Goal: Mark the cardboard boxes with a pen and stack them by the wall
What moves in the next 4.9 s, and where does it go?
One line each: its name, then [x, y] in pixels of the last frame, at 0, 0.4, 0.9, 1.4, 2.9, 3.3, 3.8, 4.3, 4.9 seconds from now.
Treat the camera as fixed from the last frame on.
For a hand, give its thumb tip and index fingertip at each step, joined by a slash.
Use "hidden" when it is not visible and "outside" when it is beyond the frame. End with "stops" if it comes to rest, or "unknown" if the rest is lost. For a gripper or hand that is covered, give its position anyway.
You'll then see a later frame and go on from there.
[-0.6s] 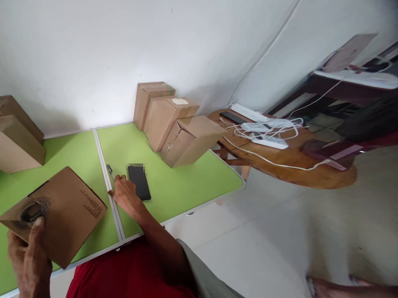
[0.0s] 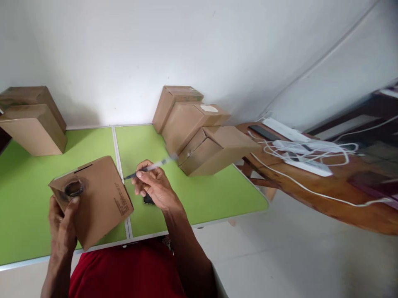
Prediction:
cardboard box with round hole and white label: [92, 201] [108, 196] [115, 204] [113, 204] [85, 193] [90, 186] [117, 186] [120, 192] [141, 183]
pen: [150, 167] [136, 182] [137, 187] [143, 189] [120, 169] [119, 167] hidden hidden hidden
smartphone: [148, 199] [148, 199] [148, 199] [148, 199] [148, 199] [152, 179] [154, 180] [167, 184] [124, 190]
left hand: [78, 195]/[70, 193] [98, 190]/[87, 183] [104, 196]/[93, 183] [102, 197]/[90, 183] [74, 192]/[63, 190] [80, 187]/[70, 185] [104, 179]/[98, 175] [110, 190]/[101, 176] [119, 191]/[111, 173]
right hand: [132, 173]/[136, 176] [118, 178]/[111, 179] [117, 184]/[113, 182] [124, 187]/[121, 191] [117, 180]/[120, 184] [140, 185]/[153, 171] [145, 196]/[156, 187] [167, 190]/[166, 188] [126, 208]/[123, 192]

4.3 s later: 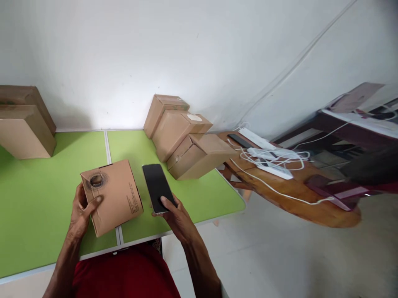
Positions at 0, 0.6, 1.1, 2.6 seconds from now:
cardboard box with round hole and white label: [112, 197] [133, 187] [100, 201] [109, 192]
smartphone: [159, 188] [119, 194] [139, 194] [160, 186]
left hand: [102, 195]/[93, 181] [111, 196]/[102, 178] [102, 193]/[93, 182] [97, 186]/[91, 174]
right hand: [159, 195]/[157, 192] [119, 213]/[115, 197] [129, 214]/[124, 202] [144, 187]/[144, 193]

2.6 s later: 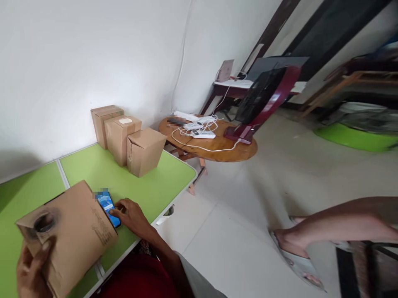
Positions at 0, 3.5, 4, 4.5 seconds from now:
cardboard box with round hole and white label: [68, 236] [151, 170] stops
taped cardboard box with damaged corner: hidden [34, 235] [38, 257] [12, 243]
smartphone: [108, 208] [95, 216] stops
left hand: [52, 237]/[46, 225] outside/[9, 257] outside/[29, 251] outside/[11, 235]
right hand: [109, 208]/[113, 213] [71, 229]/[70, 215] [76, 217]/[71, 211] [78, 230]/[67, 217]

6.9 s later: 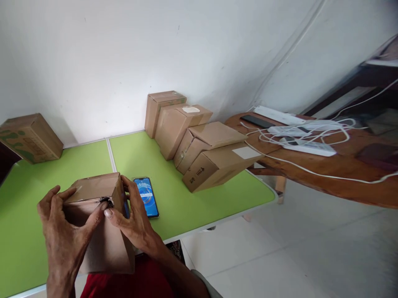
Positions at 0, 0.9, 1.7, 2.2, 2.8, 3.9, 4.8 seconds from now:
taped cardboard box with damaged corner: [99, 223] [103, 223] [91, 225] [86, 225] [83, 221] [82, 222] [86, 222]
pen: hidden hidden hidden [121, 191] [121, 191] [116, 175] [161, 197]
left hand: [102, 202]/[77, 190] [95, 207]/[61, 183] [69, 224]/[64, 185] [66, 214]/[60, 187] [56, 215]/[53, 188] [56, 217]/[56, 192] [67, 212]/[65, 189]
right hand: [101, 212]/[117, 175] [118, 200]/[117, 175] [108, 212]/[113, 175] [122, 198]/[125, 178] [135, 204]/[148, 189] [120, 173]/[116, 177] [157, 196]/[142, 194]

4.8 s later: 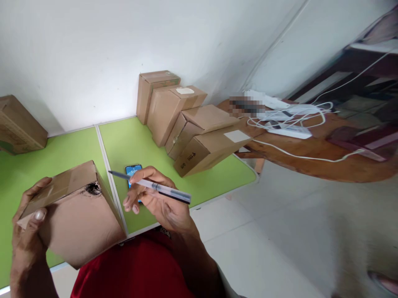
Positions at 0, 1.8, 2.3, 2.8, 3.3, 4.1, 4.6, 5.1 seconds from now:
pen: [150, 185] [148, 187] [116, 180] [117, 177] stops
smartphone: [134, 178] [134, 178] [134, 178] [132, 183] [130, 187] hidden hidden [133, 184]
right hand: [146, 185]/[131, 184] [127, 173]/[125, 176] [116, 176]/[112, 179] [127, 185]/[134, 174] [129, 200]/[137, 186] [112, 232]/[99, 185] [106, 222]/[96, 189] [134, 179]/[132, 180]

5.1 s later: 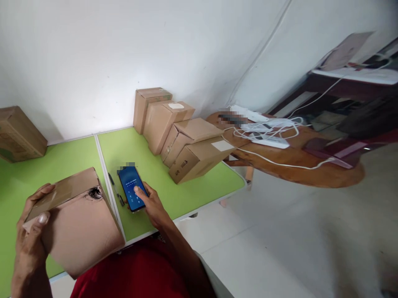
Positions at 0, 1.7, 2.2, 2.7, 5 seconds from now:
taped cardboard box with damaged corner: [76, 222] [64, 207] [76, 195] [192, 184] [218, 177]
right hand: [133, 184]/[131, 186] [79, 232]/[88, 164] [83, 228]/[89, 177] [228, 210]/[217, 180] unknown

